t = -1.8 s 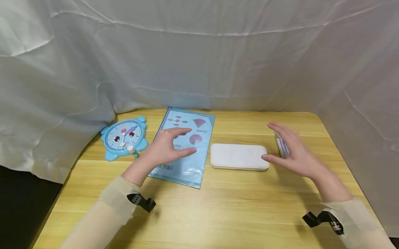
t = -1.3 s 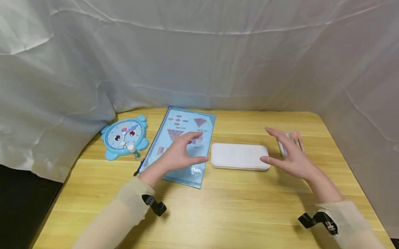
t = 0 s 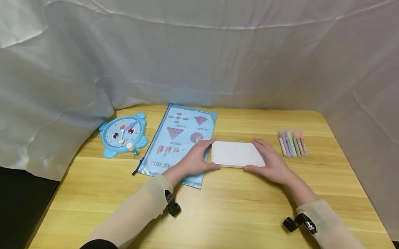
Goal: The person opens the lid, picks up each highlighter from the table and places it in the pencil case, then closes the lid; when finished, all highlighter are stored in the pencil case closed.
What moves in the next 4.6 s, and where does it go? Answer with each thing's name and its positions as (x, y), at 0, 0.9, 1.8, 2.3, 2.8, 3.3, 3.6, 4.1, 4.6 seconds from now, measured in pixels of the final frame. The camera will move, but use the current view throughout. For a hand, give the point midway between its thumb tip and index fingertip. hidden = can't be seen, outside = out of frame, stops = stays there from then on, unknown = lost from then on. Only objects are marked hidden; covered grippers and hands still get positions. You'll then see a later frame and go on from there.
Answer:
white plastic pencil case: (238, 154) (236, 152) (235, 152) (238, 151) (240, 150) (240, 145) stops
right hand: (250, 153) (247, 152) (247, 152) (250, 148) (255, 136) (261, 126) (262, 124) stops

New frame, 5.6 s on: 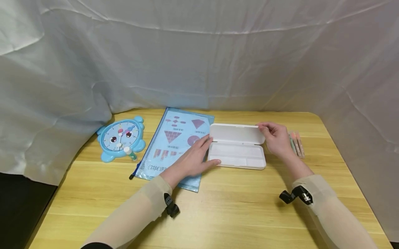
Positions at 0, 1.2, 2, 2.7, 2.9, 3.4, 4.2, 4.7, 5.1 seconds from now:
right hand: (259, 126) (259, 126) (265, 123) (284, 131) (285, 134) (285, 143) (282, 151) stops

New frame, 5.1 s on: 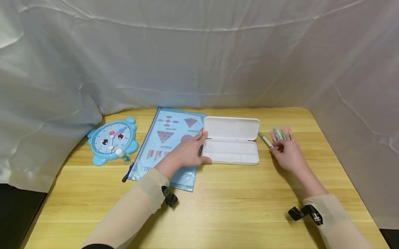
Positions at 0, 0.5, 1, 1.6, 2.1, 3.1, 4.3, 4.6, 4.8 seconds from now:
green and white highlighter: (266, 140) (275, 133) (277, 123) (257, 126) (243, 131) (226, 144) (224, 149) stops
right hand: (273, 148) (281, 141) (282, 133) (265, 133) (252, 136) (236, 145) (235, 149) (236, 147) (239, 145)

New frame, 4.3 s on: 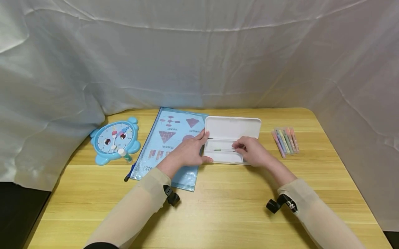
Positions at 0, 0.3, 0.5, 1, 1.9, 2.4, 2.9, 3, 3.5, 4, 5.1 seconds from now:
pink-purple highlighter: (279, 145) (279, 145) (279, 145) (278, 144) (277, 142) (276, 144) (272, 143) (273, 142) (281, 130) (272, 119) (232, 138)
right hand: (236, 149) (237, 147) (241, 145) (260, 141) (281, 149) (279, 153) (279, 150) (280, 148) (288, 138) (280, 128) (242, 141)

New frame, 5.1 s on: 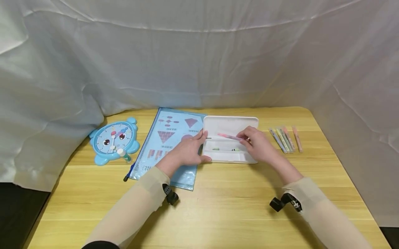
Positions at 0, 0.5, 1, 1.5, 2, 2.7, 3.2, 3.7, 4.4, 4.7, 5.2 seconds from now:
pink-purple highlighter: (231, 137) (225, 146) stops
blue highlighter: (278, 141) (278, 141) (278, 141) (278, 141) (278, 141) (278, 141) (278, 141) (278, 139) (274, 137) (279, 130) (277, 119)
right hand: (240, 140) (235, 146) (234, 147) (235, 145) (249, 138) (276, 138) (285, 142) (280, 147) (281, 146) (286, 139) (284, 129)

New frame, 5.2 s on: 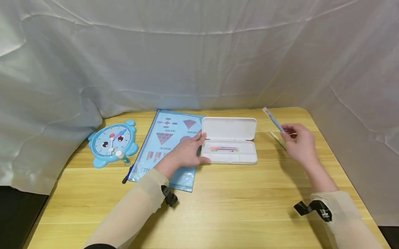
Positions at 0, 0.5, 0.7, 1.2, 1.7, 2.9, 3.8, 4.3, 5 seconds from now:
blue highlighter: (274, 120) (254, 123) (247, 125) (232, 132) (223, 140) (221, 145) stops
right hand: (282, 130) (265, 129) (258, 130) (244, 135) (234, 142) (234, 145) (252, 137) (275, 136) (285, 145)

